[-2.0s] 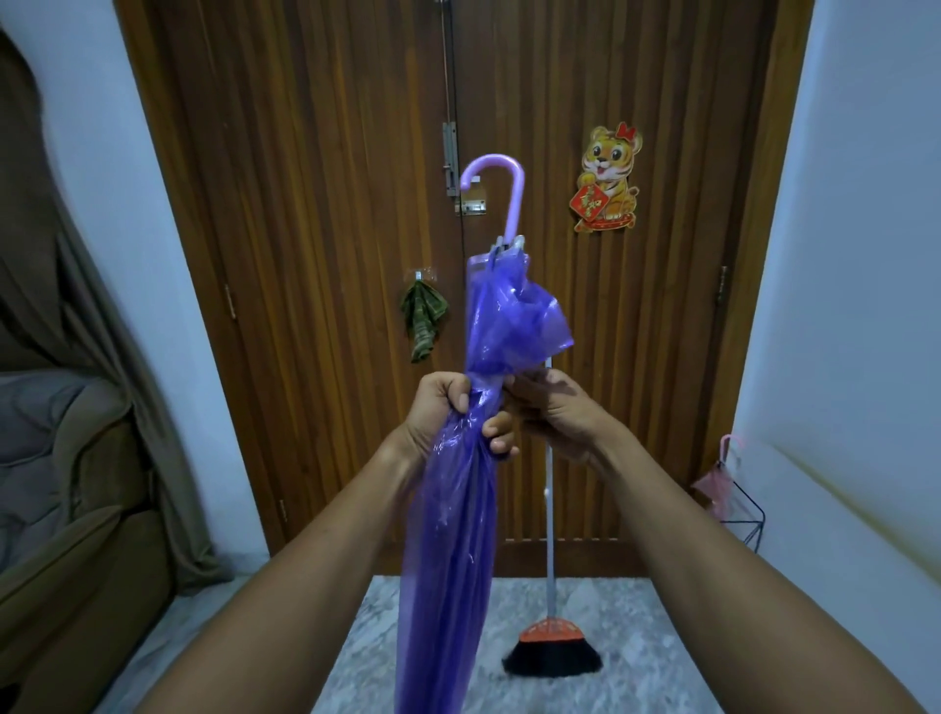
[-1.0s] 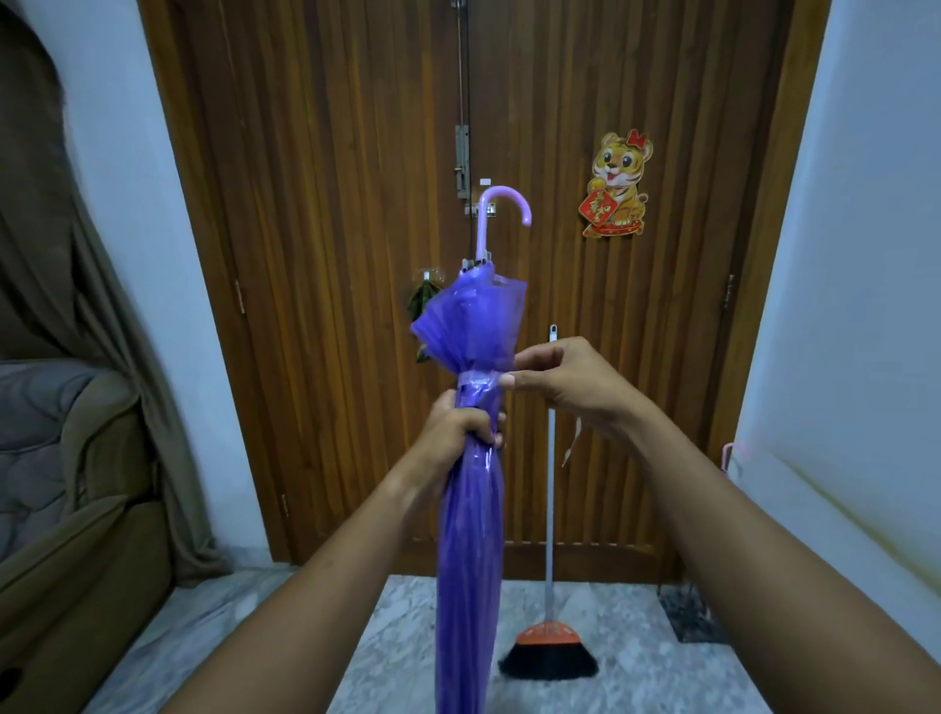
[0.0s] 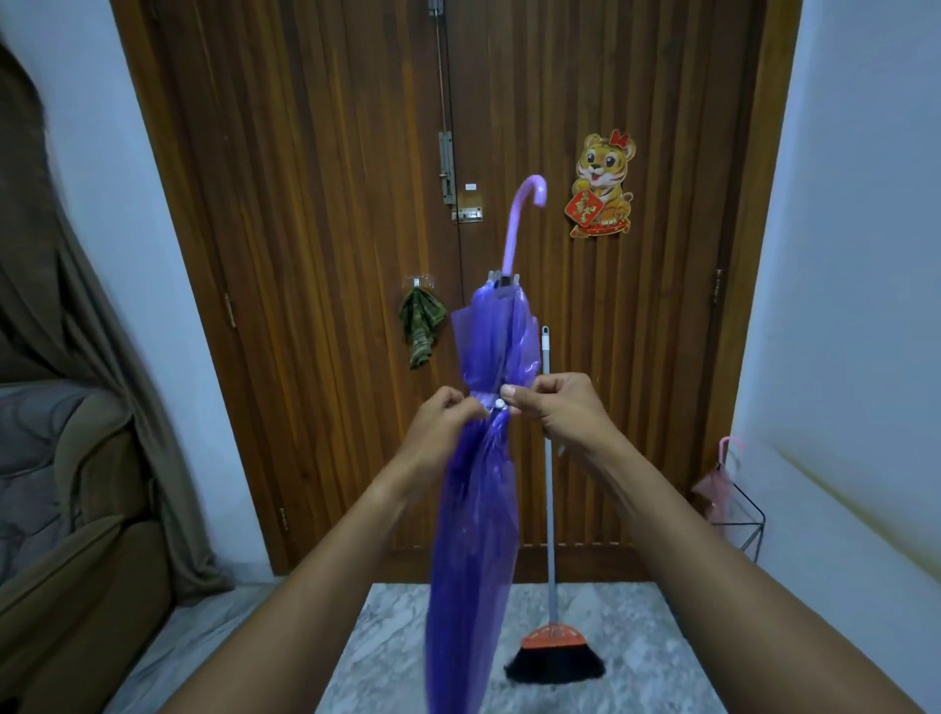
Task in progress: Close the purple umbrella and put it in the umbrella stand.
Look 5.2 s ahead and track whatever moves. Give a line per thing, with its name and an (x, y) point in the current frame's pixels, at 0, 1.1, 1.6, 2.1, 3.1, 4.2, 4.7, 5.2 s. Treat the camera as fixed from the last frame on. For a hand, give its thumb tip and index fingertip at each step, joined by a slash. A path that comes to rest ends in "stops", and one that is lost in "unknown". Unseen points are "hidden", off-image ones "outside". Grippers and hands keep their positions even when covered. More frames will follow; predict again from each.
purple umbrella: (482, 464) (475, 474) (475, 452) (464, 482) (471, 456) (481, 473) (490, 483) (510, 468)
left hand: (490, 412)/(486, 410) (482, 440)/(485, 444) (489, 456)/(493, 429) (474, 459)/(501, 442) (431, 384)/(465, 387) (449, 377)/(471, 379) (472, 386)/(490, 389) (496, 384)/(521, 391)
right hand: (502, 389)/(514, 404) (504, 414)/(504, 394) (491, 427)/(483, 408) (500, 407)/(503, 410) (462, 403)/(458, 395) (475, 410)/(472, 398) (484, 427)/(485, 419) (507, 421)/(511, 416)

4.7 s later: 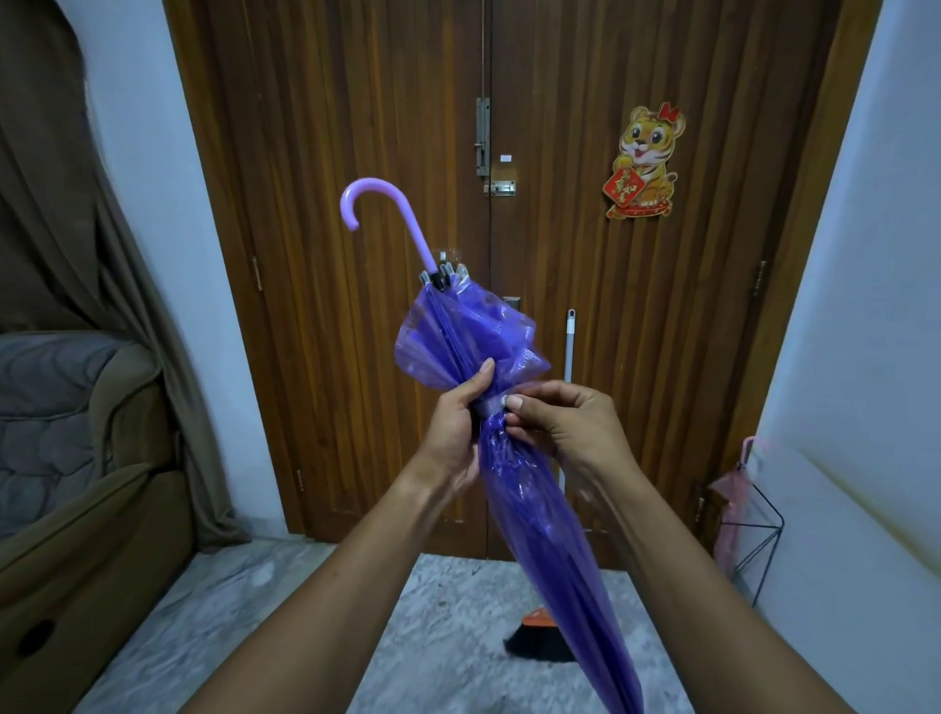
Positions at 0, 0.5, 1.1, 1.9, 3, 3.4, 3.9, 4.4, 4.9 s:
purple umbrella: (510, 464) (532, 456) (532, 401) (611, 394) (773, 406) (766, 457) (772, 414) (762, 491) (752, 521)
left hand: (499, 362)/(517, 367) (523, 363)/(549, 371) (522, 318)/(544, 335) (619, 318)/(640, 327) (783, 367)/(782, 366) (770, 410)/(765, 416) (789, 367)/(784, 364) (765, 442)/(769, 437) (760, 480)/(763, 474)
right hand: (508, 405)/(510, 397) (531, 402)/(536, 397) (520, 348)/(521, 346) (612, 347)/(622, 345) (781, 381)/(791, 376) (768, 416)/(779, 421) (781, 375)/(792, 378) (755, 457)/(767, 460) (761, 480)/(767, 484)

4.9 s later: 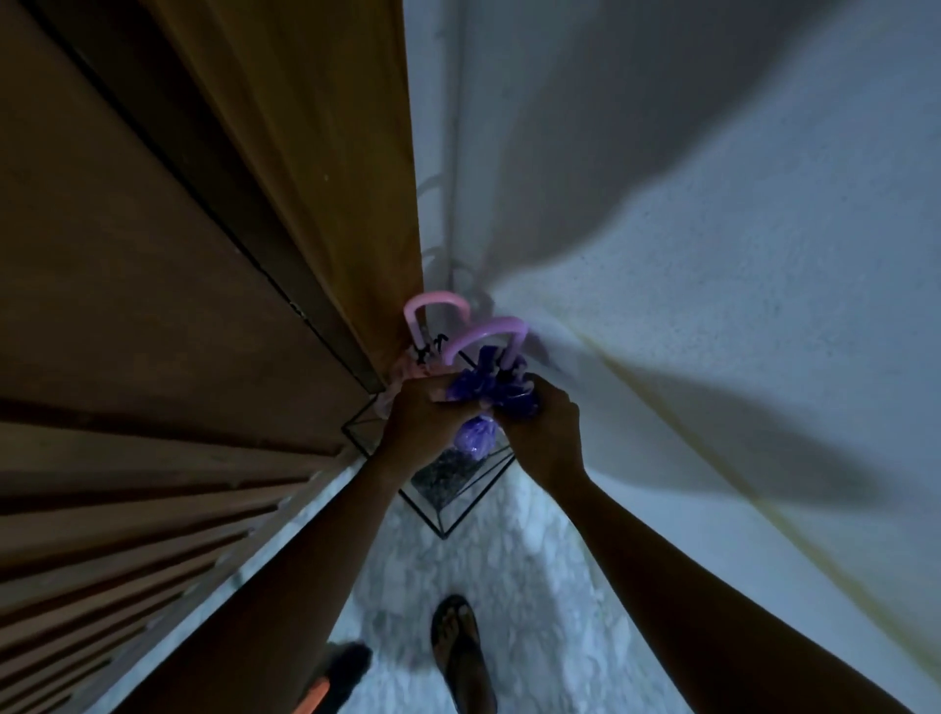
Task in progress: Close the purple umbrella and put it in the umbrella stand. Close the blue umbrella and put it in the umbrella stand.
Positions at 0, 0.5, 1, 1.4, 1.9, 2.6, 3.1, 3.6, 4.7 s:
purple umbrella: (479, 424) (473, 426) (459, 397) stops
left hand: (483, 407)/(485, 397) (464, 400)/(461, 384) (376, 677)/(376, 642) unknown
right hand: (485, 407)/(499, 403) (481, 405)/(507, 390) (423, 662)/(433, 619) outside unknown

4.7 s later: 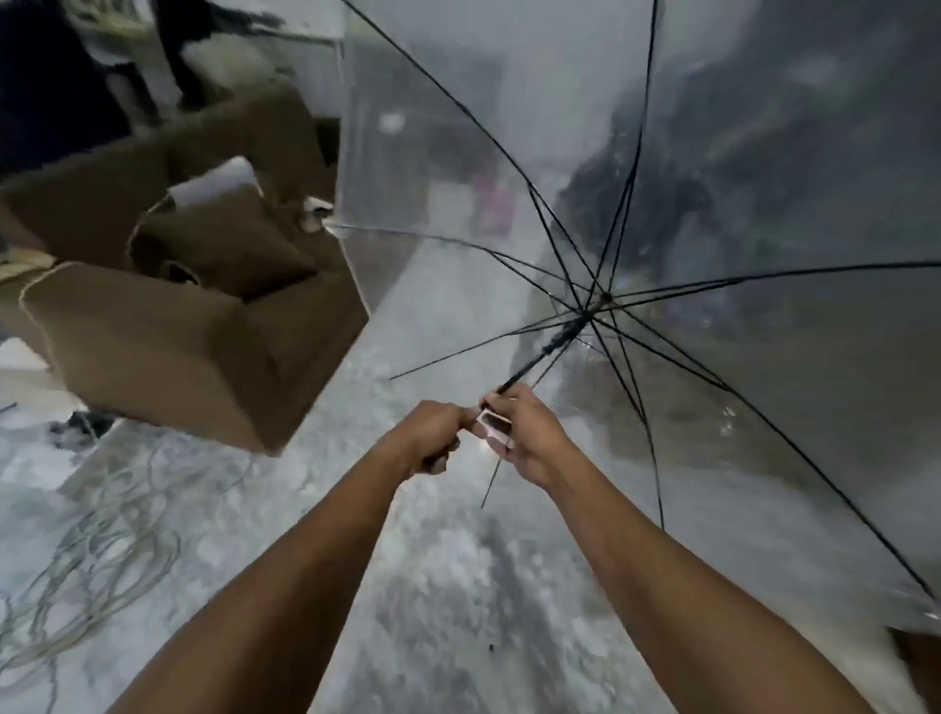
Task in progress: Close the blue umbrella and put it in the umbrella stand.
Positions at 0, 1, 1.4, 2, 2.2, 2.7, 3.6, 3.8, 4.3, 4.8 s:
translucent blue umbrella: (581, 321) outside hidden hidden hidden hidden hidden hidden hidden hidden
left hand: (475, 405)/(482, 435) outside outside unknown
right hand: (484, 396)/(489, 396) outside outside unknown

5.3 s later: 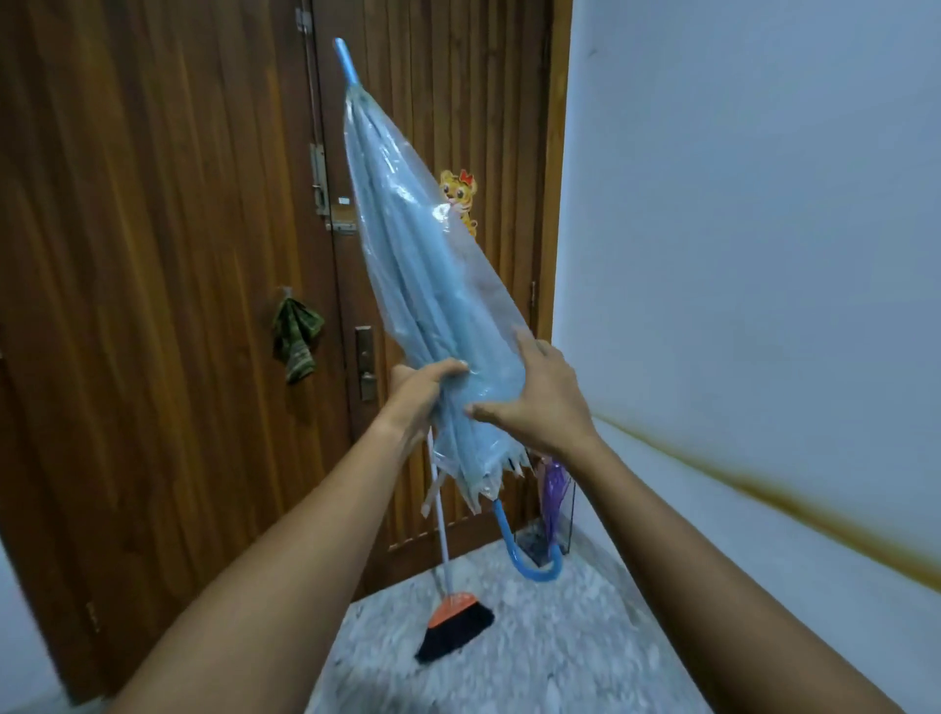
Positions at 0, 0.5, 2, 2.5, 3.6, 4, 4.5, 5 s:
translucent blue umbrella: (448, 324) (528, 324) (455, 397) (460, 434) (444, 448) (458, 450) (450, 461) (446, 464)
left hand: (469, 371)/(461, 361) (507, 336)/(493, 335) (478, 393)/(452, 353) (480, 395)/(442, 365) (457, 388)/(401, 346) (486, 377)/(426, 348) (484, 383)/(428, 350) (475, 394)/(458, 366)
right hand: (459, 408)/(511, 329) (540, 399)/(529, 341) (524, 381)/(517, 276) (520, 311)/(536, 309) (494, 363)/(498, 366) (524, 362)/(510, 367) (537, 372)/(497, 372) (528, 387)/(521, 354)

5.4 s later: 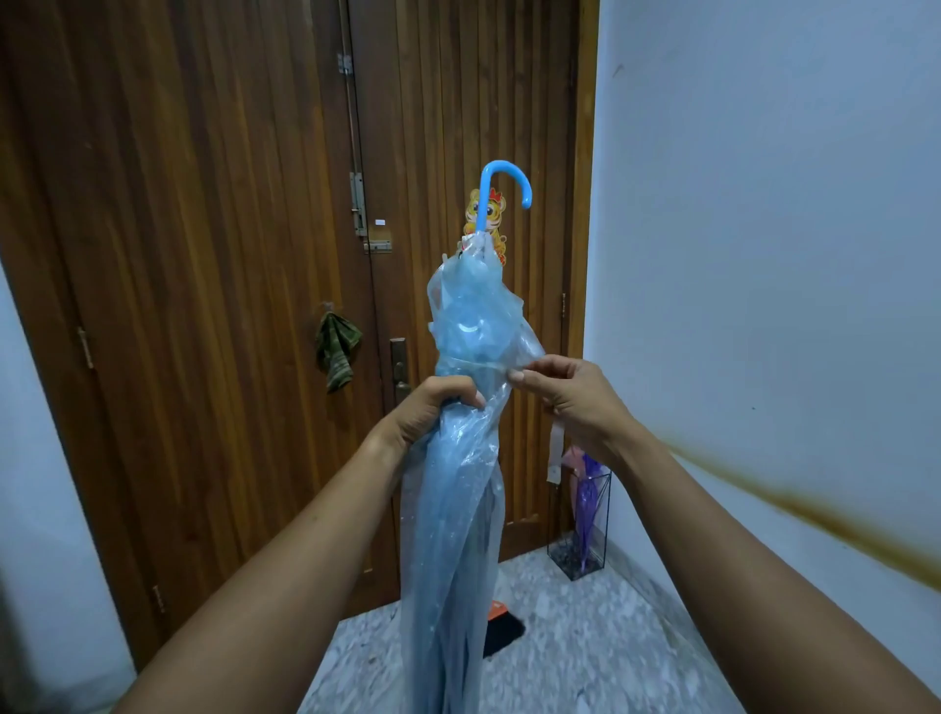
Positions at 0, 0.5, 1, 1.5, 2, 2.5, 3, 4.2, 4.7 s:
translucent blue umbrella: (460, 449) (458, 457) (481, 452) (459, 460) (453, 467) (437, 458) (467, 455) (458, 465) (481, 453)
left hand: (483, 406)/(503, 382) (490, 421)/(529, 402) (513, 433)/(492, 403) (472, 432)/(480, 410) (467, 427)/(479, 413) (459, 425)/(449, 400) (477, 433)/(508, 402) (466, 444)/(475, 371) (462, 431)/(492, 405)
right hand: (512, 376)/(512, 374) (507, 385)/(491, 390) (465, 386)/(474, 373) (485, 379)/(492, 374) (485, 381)/(471, 387) (453, 380)/(463, 378) (483, 368)/(479, 373) (503, 379)/(503, 382) (482, 396)/(485, 393)

